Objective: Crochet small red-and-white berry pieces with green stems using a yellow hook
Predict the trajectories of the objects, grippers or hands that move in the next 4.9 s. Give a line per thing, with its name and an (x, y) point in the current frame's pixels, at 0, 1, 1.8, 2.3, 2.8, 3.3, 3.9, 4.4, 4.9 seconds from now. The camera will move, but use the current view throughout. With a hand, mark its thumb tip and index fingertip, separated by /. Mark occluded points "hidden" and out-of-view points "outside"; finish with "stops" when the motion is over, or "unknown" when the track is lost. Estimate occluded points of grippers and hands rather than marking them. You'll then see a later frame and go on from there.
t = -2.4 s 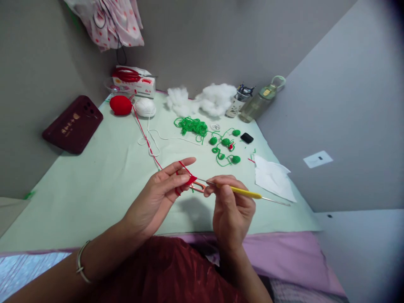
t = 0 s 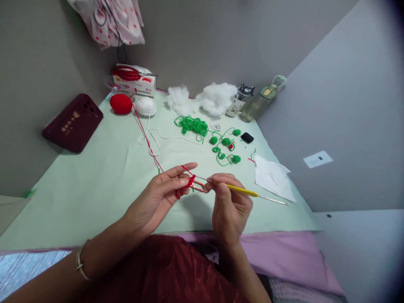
yellow-handled crochet hook: (242, 190) (228, 194) (228, 220) (232, 195) (220, 216) (230, 212) (238, 190) (231, 199) (239, 185)
left hand: (192, 178)/(196, 165) (195, 181)/(196, 165) (194, 177)/(191, 159) (196, 180)/(183, 154) (194, 180)/(181, 153) (192, 178)/(181, 152) (196, 178)/(190, 159) (197, 182)/(183, 150) (196, 176)/(190, 156)
right hand: (220, 181)/(213, 180) (206, 189)/(202, 189) (205, 196)/(196, 186) (212, 186)/(206, 180) (200, 190)/(193, 183) (203, 194)/(192, 188) (215, 183)/(204, 183) (204, 186)/(194, 182) (223, 180)/(209, 183)

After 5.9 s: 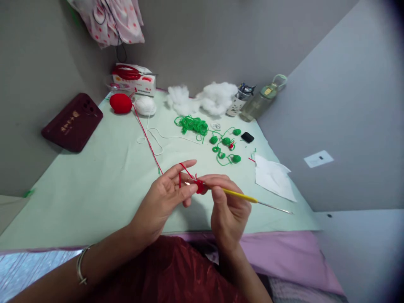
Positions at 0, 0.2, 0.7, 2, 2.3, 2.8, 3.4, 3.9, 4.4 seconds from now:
yellow-handled crochet hook: (239, 195) (212, 224) (243, 190) (208, 224) (243, 193) (241, 200) (225, 221) (246, 200) (217, 222)
small red crochet piece with clip: (201, 187) (195, 184) (196, 186) (193, 183) (197, 187) (202, 185) (197, 191) (192, 184) (192, 198)
left hand: (202, 184)/(199, 163) (201, 181)/(200, 166) (201, 182)/(198, 164) (199, 181)/(197, 163) (199, 180)/(202, 168) (197, 173)/(200, 160) (202, 182)/(202, 165) (194, 176)/(196, 164) (201, 184)/(201, 168)
right hand: (210, 185)/(201, 184) (200, 193)/(194, 186) (218, 185)/(207, 185) (197, 197)/(190, 188) (220, 185)/(208, 185) (215, 187)/(206, 184) (203, 194)/(200, 187) (222, 188)/(215, 186) (203, 194)/(197, 185)

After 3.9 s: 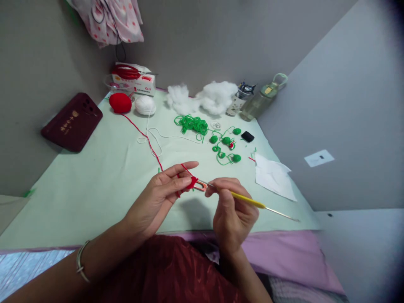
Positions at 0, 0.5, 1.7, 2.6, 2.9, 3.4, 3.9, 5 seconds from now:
yellow-handled crochet hook: (246, 199) (218, 221) (238, 211) (247, 188) (246, 188) (243, 189) (247, 207) (235, 201)
small red crochet piece with clip: (193, 183) (192, 197) (197, 187) (195, 183) (192, 182) (196, 185) stops
left hand: (194, 176)/(197, 163) (201, 183)/(202, 167) (199, 180)/(201, 167) (196, 176)/(199, 165) (194, 175)/(197, 161) (199, 181)/(199, 164) (200, 179)/(197, 160) (197, 179)/(187, 157)
right hand: (222, 188)/(215, 186) (203, 193)/(197, 185) (210, 193)/(202, 185) (225, 180)/(216, 180) (225, 181)/(216, 181) (221, 181)/(213, 181) (223, 191)/(213, 187) (209, 187)/(202, 183)

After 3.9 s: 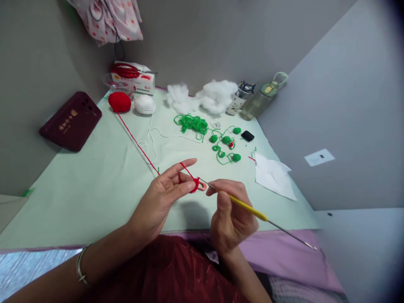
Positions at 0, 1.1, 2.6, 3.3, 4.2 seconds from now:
yellow-handled crochet hook: (247, 207) (235, 201) (250, 199) (245, 185) (228, 222)
left hand: (200, 179)/(197, 160) (196, 179)/(187, 156) (197, 176)/(199, 164) (197, 176)/(200, 165) (199, 183)/(198, 160)
right hand: (222, 190)/(212, 186) (208, 186)/(202, 182) (226, 187)/(218, 185) (227, 180)/(217, 181) (202, 196)/(193, 190)

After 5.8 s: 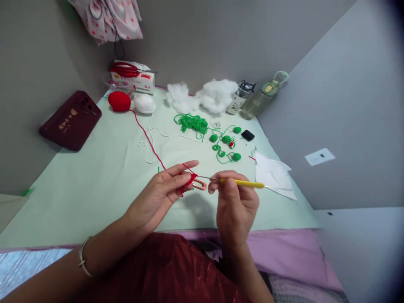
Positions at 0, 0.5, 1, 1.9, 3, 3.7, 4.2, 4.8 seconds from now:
yellow-handled crochet hook: (246, 183) (239, 179) (244, 203) (233, 198) (234, 215) (222, 209) (245, 187) (237, 186)
left hand: (195, 175)/(198, 164) (198, 178)/(203, 164) (199, 180)/(202, 169) (201, 180)/(199, 161) (198, 181)/(198, 162) (202, 178)/(202, 165) (200, 177)/(200, 163) (201, 180)/(203, 170)
right hand: (226, 178)/(216, 178) (221, 177)/(211, 178) (216, 190)/(208, 183) (208, 186)/(201, 182) (206, 196)/(198, 187) (204, 189)/(197, 182) (221, 183)/(212, 182) (217, 181)/(209, 180)

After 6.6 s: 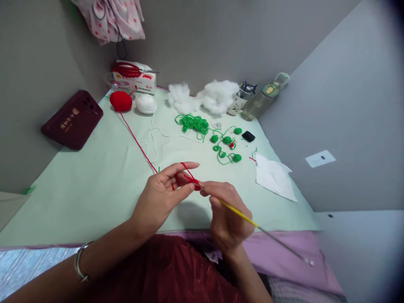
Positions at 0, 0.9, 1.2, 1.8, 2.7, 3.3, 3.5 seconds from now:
yellow-handled crochet hook: (239, 214) (237, 183) (238, 182) (244, 186) (256, 194) (247, 189) (244, 181)
left hand: (199, 183)/(198, 166) (198, 182)/(200, 161) (200, 181)/(201, 164) (196, 175)/(201, 163) (200, 177)/(200, 162) (209, 189)/(205, 160) (207, 194)/(209, 170)
right hand: (211, 196)/(201, 192) (221, 179)/(213, 182) (226, 177)/(217, 181) (225, 179)/(215, 181) (234, 186)/(224, 185) (226, 185)/(216, 186) (232, 179)/(222, 182)

